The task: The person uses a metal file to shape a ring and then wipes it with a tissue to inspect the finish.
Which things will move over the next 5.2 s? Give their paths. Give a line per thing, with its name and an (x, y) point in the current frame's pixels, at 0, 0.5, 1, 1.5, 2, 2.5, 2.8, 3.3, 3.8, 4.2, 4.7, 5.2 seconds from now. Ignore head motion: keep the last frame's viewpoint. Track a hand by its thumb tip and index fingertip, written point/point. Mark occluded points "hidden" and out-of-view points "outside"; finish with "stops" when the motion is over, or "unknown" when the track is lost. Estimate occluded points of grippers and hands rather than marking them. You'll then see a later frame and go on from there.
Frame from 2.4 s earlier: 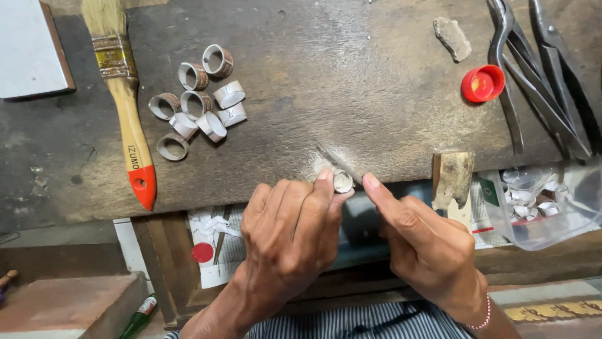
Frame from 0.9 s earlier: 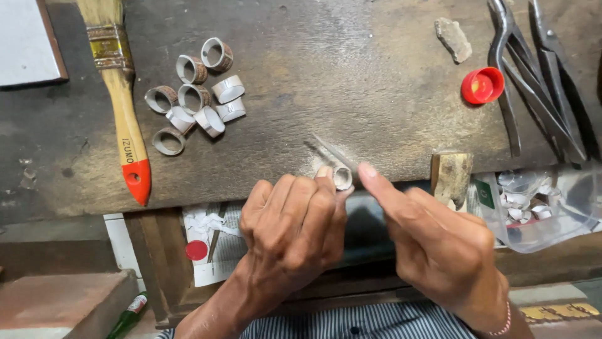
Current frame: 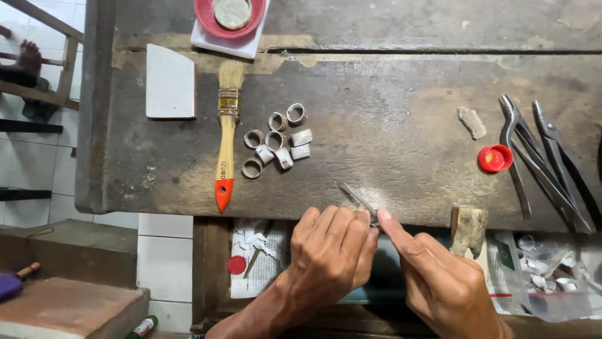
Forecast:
metal file with red handle: (363, 203) (365, 208) (384, 226) (375, 213) (378, 212) (383, 213) (363, 206) (361, 199) (377, 206) (365, 204) (363, 200) (377, 208)
left hand: (378, 225)/(365, 216) (376, 216)/(365, 214) (383, 225)/(367, 211) (381, 221)/(366, 214) (381, 222)/(366, 217) (379, 223)/(366, 216) (375, 219)/(364, 228) (378, 224)/(367, 220) stops
right hand: (406, 246)/(387, 217) (409, 241)/(391, 214) (423, 260)/(407, 232) (413, 248)/(397, 223) (417, 248)/(400, 222) (421, 253)/(403, 227) (411, 240)/(391, 215) (412, 238)/(392, 211) (428, 250)/(406, 225) (415, 238)/(396, 214) (414, 240)/(393, 214) (423, 245)/(403, 220)

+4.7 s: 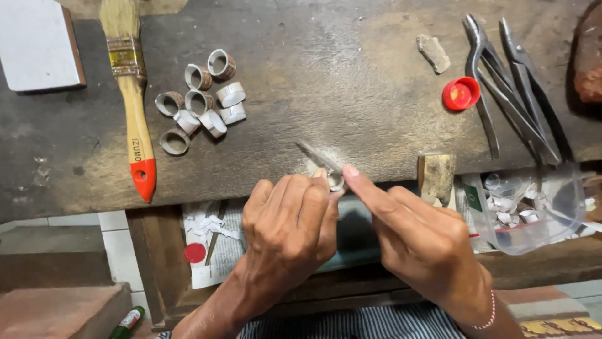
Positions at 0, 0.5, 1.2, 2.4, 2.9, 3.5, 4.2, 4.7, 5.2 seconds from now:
silver ring band: (335, 181) (337, 179) (337, 177) (330, 175) (321, 163) stops
metal file with red handle: (326, 163) (342, 169) (329, 159) (344, 122) (332, 122) (354, 136) (360, 139) stops
left hand: (336, 189)/(324, 188) (337, 188)/(326, 188) (338, 188)/(328, 187) (334, 186)/(321, 171) (306, 172)/(295, 144) (316, 173)/(313, 152) (290, 170)/(275, 166) (287, 174)/(269, 166) (289, 182)/(276, 161)
right hand: (379, 204)/(354, 177) (390, 207)/(366, 182) (384, 204)/(357, 178) (405, 168)/(385, 123) (409, 155)/(409, 129) (432, 221)/(435, 195) (538, 200)/(546, 183) (514, 183)/(529, 178) (495, 177)/(507, 181)

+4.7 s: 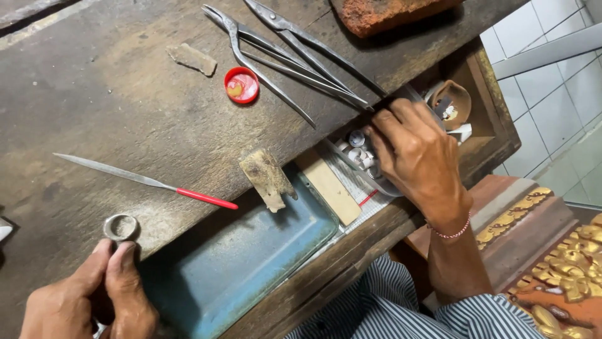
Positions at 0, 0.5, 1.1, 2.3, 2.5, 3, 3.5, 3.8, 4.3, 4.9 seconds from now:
small zip bag of metal pieces: hidden hidden hidden hidden hidden hidden hidden hidden (381, 130) (284, 275)
left hand: (128, 245)/(116, 243) (137, 251)/(117, 235) (115, 253)/(98, 255) (136, 252)/(116, 247) (135, 252)/(120, 249) (132, 284)/(111, 251) (139, 280)/(119, 251) (133, 255)/(119, 243) (136, 253)/(120, 246) (291, 303)/(255, 236)
right hand: (369, 130)/(377, 119) (352, 132)/(367, 129) (355, 134)/(367, 132) (388, 137)/(405, 141) (395, 138)/(412, 136) (404, 126)/(403, 107) (373, 133)/(386, 121) (374, 132)/(391, 122) (398, 124)/(404, 123) (310, 266)/(306, 256)

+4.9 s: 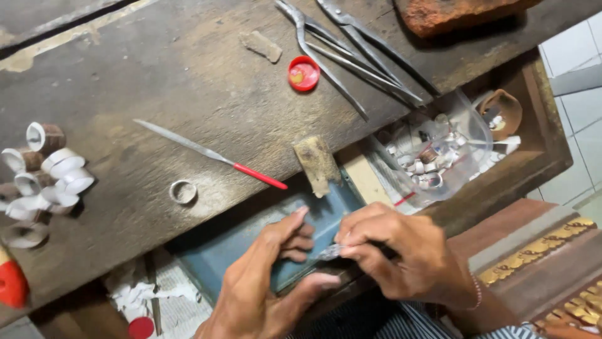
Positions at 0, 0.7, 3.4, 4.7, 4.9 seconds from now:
small zip bag of metal pieces: (330, 252) (322, 287) hidden hidden hidden
shallow white rectangular tray: hidden hidden outside (186, 286) (225, 314)
wooden paintbrush with red tip: (6, 268) (6, 268) (6, 268) (6, 268) outside
left hand: (331, 283)/(302, 214) (312, 310)/(314, 287) (291, 332)/(307, 310) unknown
right hand: (358, 246)/(353, 237) (336, 227)/(317, 214) outside (98, 318)/(65, 337) outside

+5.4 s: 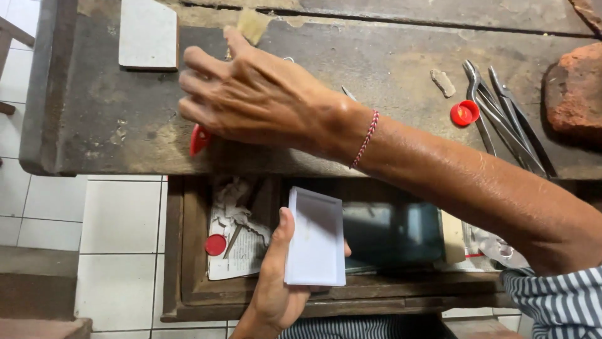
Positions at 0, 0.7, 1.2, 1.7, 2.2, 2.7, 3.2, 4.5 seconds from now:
shallow white rectangular tray: (316, 237) (323, 228) (325, 226) (366, 238) (404, 198) (402, 185) (417, 211) (378, 238)
wooden paintbrush with red tip: (226, 80) (417, 233) (405, 282) (436, 278) (454, 273) (487, 258) (451, 282) hidden
left hand: (283, 211)/(335, 217) (294, 207)/(341, 203) (311, 212)/(342, 217) (385, 254)/(351, 189) (421, 256)/(392, 160) (421, 234)/(396, 148) (429, 252)/(413, 173) (386, 237)/(389, 208)
right hand: (211, 101)/(209, 98) (405, 256)/(394, 234) (404, 294)/(408, 286) (421, 275)/(412, 250) (450, 272)/(439, 253) (471, 276)/(463, 246) (435, 292)/(427, 283) unknown

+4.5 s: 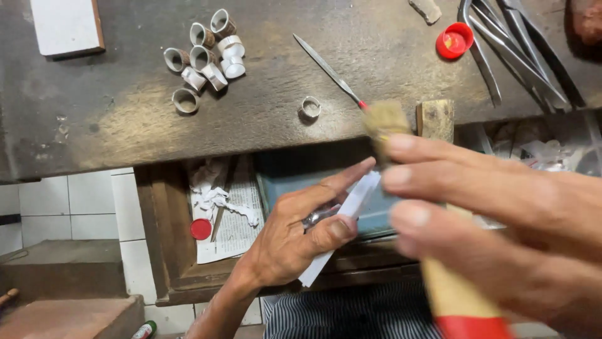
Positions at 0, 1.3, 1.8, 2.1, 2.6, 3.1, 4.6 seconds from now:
small zip bag of metal pieces: (318, 218) hidden hidden hidden hidden (359, 188) (367, 174)
shallow white rectangular tray: (344, 221) (343, 219) (347, 192) (342, 188) (330, 154) stops
left hand: (347, 222)/(361, 183) (350, 185)/(362, 235) (298, 174)/(309, 192) (298, 183)/(319, 158) (362, 169)/(373, 150) (341, 192)/(354, 172) (366, 192)/(365, 195)

